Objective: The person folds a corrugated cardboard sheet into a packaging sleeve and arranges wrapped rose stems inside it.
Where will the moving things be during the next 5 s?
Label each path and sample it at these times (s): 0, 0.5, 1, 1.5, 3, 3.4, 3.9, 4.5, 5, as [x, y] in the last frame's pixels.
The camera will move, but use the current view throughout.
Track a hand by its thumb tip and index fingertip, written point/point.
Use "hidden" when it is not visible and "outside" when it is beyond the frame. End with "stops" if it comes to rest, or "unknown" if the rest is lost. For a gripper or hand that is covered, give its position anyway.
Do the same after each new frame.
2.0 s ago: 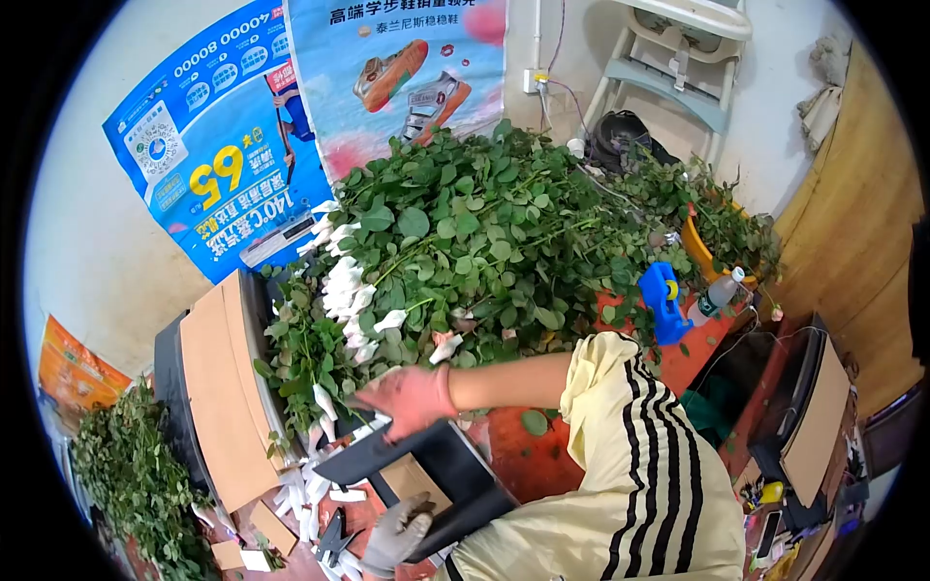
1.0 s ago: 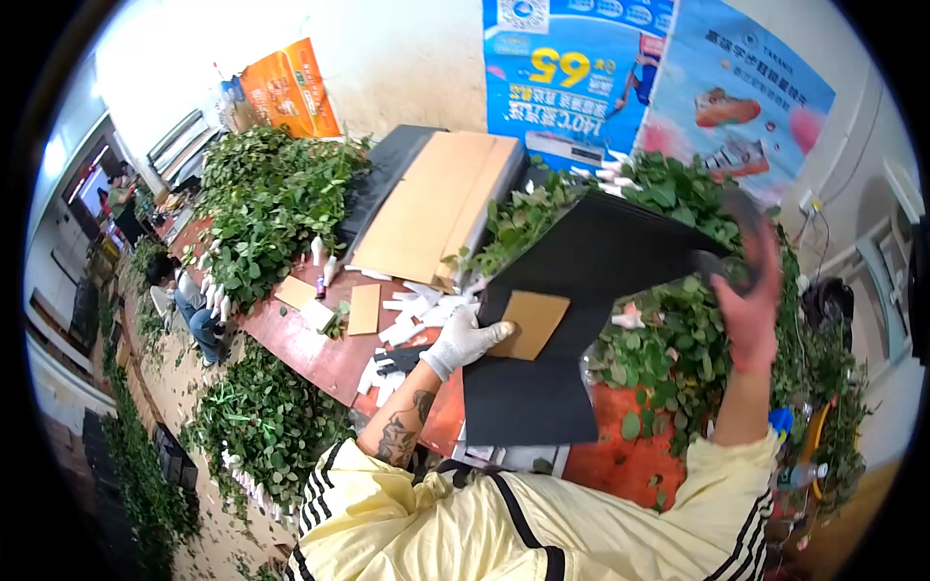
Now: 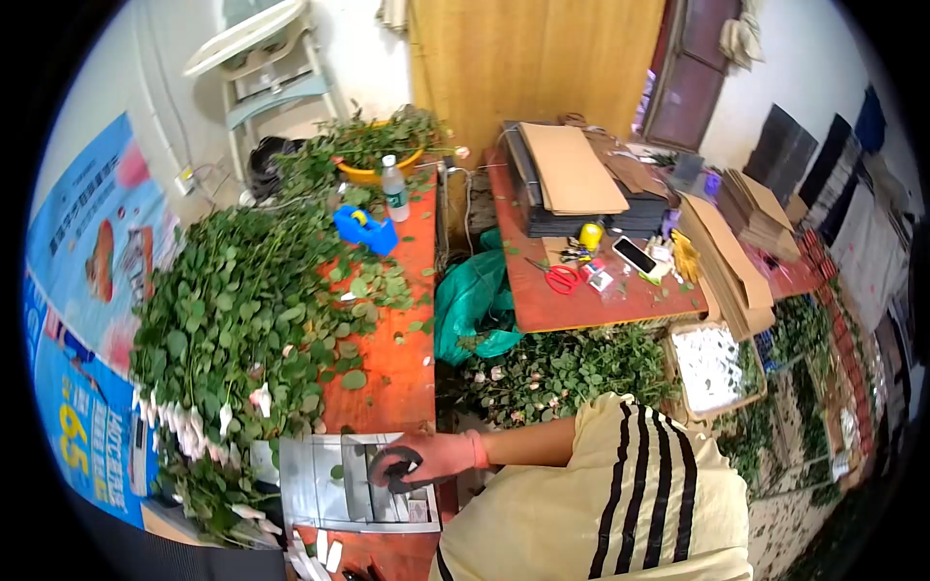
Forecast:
black corrugated sheet with cardboard patch: [167, 559] [335, 331] [591, 152] [574, 170] stops
long brown corrugated sheet: [205, 574] [205, 574] [205, 574] [205, 574] hidden outside outside [328, 471] [257, 371]
left hand: outside [231, 375]/[226, 338] [528, 113]/[508, 112] [497, 340]/[493, 331] unknown
right hand: [403, 486]/[379, 480] [505, 410]/[468, 351] [621, 217]/[618, 210] [604, 249]/[591, 245] [346, 546]/[316, 553] outside [262, 542]/[239, 561] [249, 263]/[239, 250] [152, 250]/[144, 236]

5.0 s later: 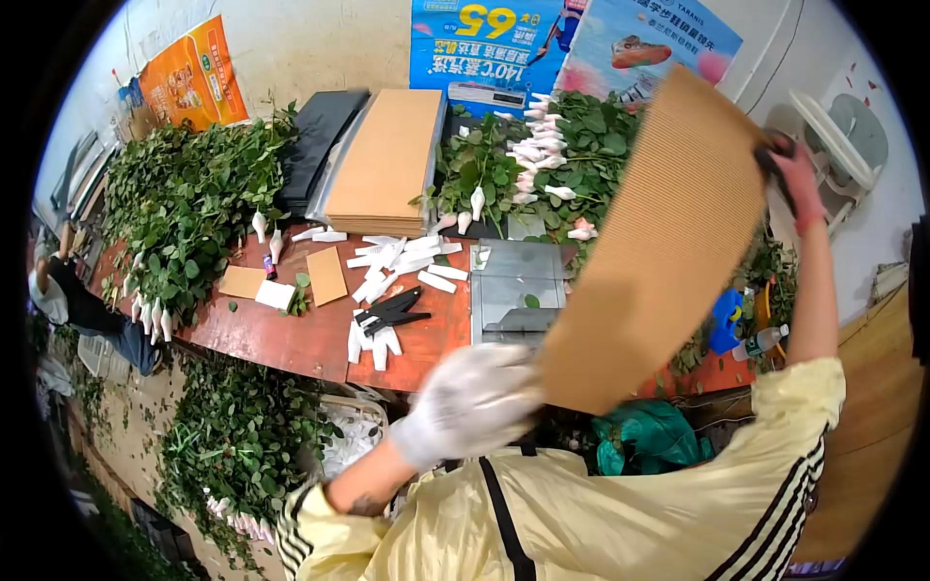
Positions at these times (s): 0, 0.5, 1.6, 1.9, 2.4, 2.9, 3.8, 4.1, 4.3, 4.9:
long brown corrugated sheet: [668, 240] [563, 241] [535, 268] [539, 255] [529, 165] [486, 75] [587, 103] [603, 161] [598, 165] [545, 219]
left hand: [521, 424]/[533, 390] [538, 300]/[533, 309] [491, 298]/[459, 281] [484, 330]/[466, 323] [342, 393]/[369, 260] [212, 228]/[213, 226] [208, 360]/[192, 332] [257, 399]/[239, 361] [275, 413]/[257, 373] [465, 390]/[449, 372]
right hand: [763, 148]/[760, 135] [548, 283]/[528, 275] [558, 224]/[547, 181] [599, 194]/[594, 171] [733, 121]/[729, 110] [698, 105]/[692, 96] [685, 179]/[674, 155] [709, 166]/[688, 146] [716, 159]/[683, 136] [627, 120]/[617, 100]

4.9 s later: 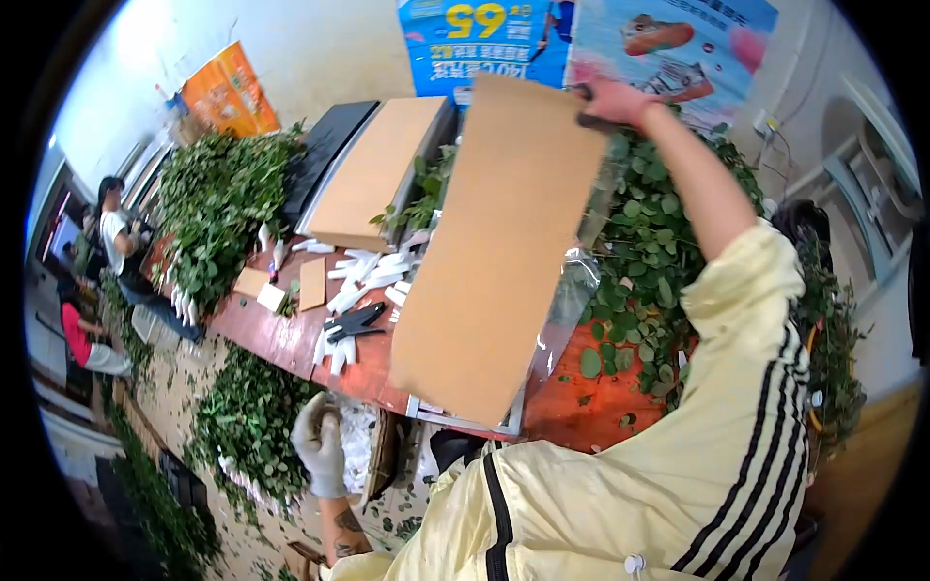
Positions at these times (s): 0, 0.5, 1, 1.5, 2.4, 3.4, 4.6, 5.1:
long brown corrugated sheet: [497, 247] [483, 288] [486, 298] [473, 334] [459, 311] [479, 334] [476, 337] [471, 333]
small cardboard rectangle: [311, 283] [311, 283] [311, 283] [311, 283] [280, 258] [464, 333] [459, 337] [457, 319]
left hand: [334, 417]/[327, 397] [473, 345]/[479, 344] [461, 347]/[458, 350] [426, 326]/[426, 334] [267, 267]/[269, 258] [425, 345]/[428, 356] [412, 353]/[419, 353] [441, 354]/[446, 330]
right hand: [584, 119]/[577, 94] [517, 197]/[505, 178] [470, 331]/[460, 312] [470, 353]/[458, 329] [447, 334]/[434, 307] [471, 315]/[474, 326] [473, 321]/[482, 320] [463, 354]/[466, 325]

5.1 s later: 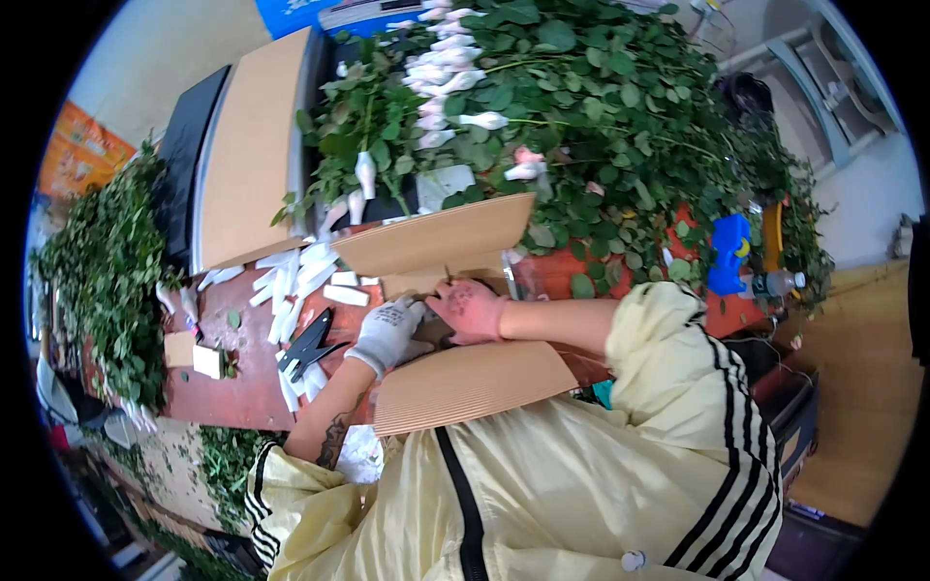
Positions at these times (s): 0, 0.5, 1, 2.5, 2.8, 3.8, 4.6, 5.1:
long brown corrugated sheet: [453, 312] [455, 313] [455, 311] [458, 313] [456, 310] [431, 321] stops
bunch of net-wrapped roses: hidden hidden hidden hidden hidden [472, 303] [517, 299] [453, 306]
left hand: [428, 348]/[420, 315] [427, 347]/[423, 314] [431, 341]/[424, 315] [421, 336]/[423, 318] [420, 335]/[423, 318] [404, 330]/[399, 289] [411, 334]/[414, 303] [404, 326]/[403, 303]
right hand: [451, 336]/[440, 300] [591, 309]/[598, 289] [524, 120]/[524, 117] unknown

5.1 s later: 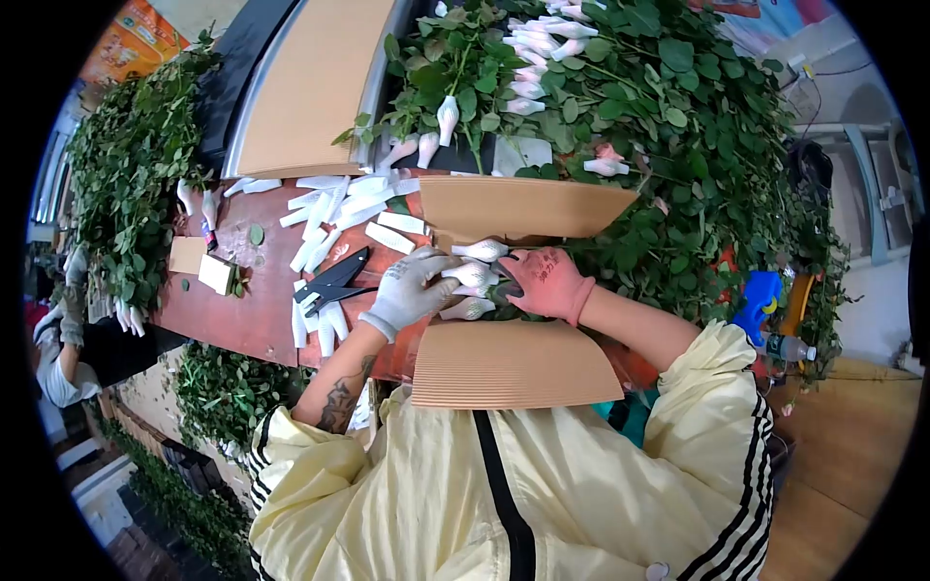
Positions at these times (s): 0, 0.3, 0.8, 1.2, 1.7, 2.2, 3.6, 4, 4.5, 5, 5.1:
bunch of net-wrapped roses: [509, 279] [504, 274] [502, 269] [495, 261] [494, 264] [494, 265] [494, 272] [496, 278] [496, 280] [507, 268] [504, 274]
left hand: [453, 287]/[457, 262] [450, 294]/[441, 267] [455, 300]/[438, 286] [459, 311]/[457, 289] [465, 299]/[464, 285] [454, 288]/[449, 278] [450, 281]/[451, 260] [441, 297]/[455, 268] [454, 304]/[459, 284] [456, 303]/[449, 289] [449, 300]/[438, 291]
right hand: [510, 302]/[511, 276] [512, 294]/[508, 271] [512, 288]/[508, 268] [516, 280]/[511, 249] [510, 287]/[506, 249] [514, 284]/[506, 257] [513, 303]/[504, 276] [517, 301]/[507, 276] [519, 312]/[509, 283] [520, 285]/[520, 256] [518, 285]/[512, 256]

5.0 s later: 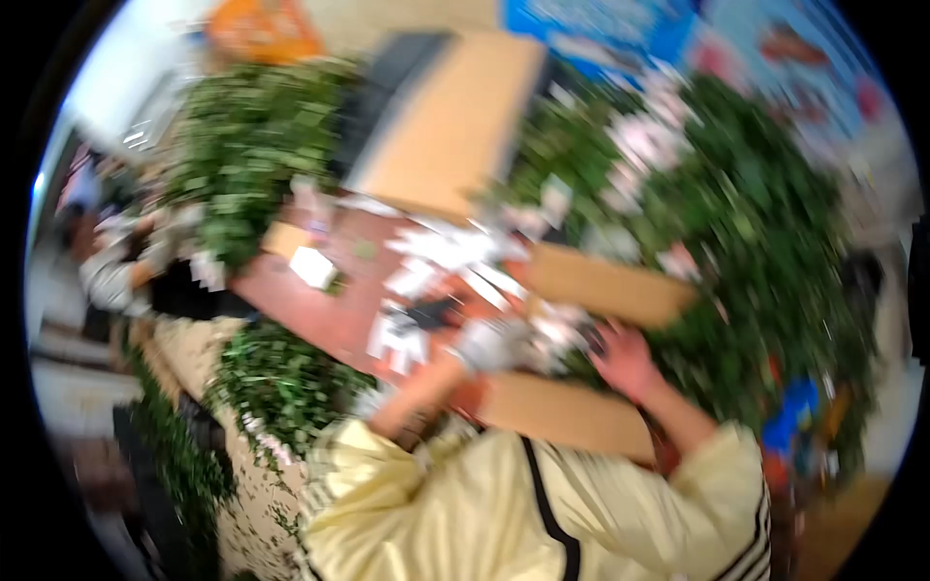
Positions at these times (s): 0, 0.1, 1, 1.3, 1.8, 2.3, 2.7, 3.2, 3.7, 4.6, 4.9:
left hand: [530, 358]/[527, 345] [525, 354]/[517, 345] [534, 356]/[542, 346] [531, 359]/[539, 351] [540, 355]/[544, 345] [536, 348]/[543, 343] [517, 364]/[516, 354] [467, 330]/[469, 323] [526, 372]/[539, 366] [531, 356]/[534, 348] [541, 368]/[544, 351]
right hand: [588, 357]/[594, 331] [587, 356]/[588, 330] [583, 353]/[589, 345] [577, 347]/[581, 343] [576, 376]/[582, 364] [560, 376]/[567, 365] [560, 376]/[564, 362] [560, 378]/[568, 368] [569, 367]/[574, 358] [574, 363]/[577, 360] [559, 380]/[569, 367]

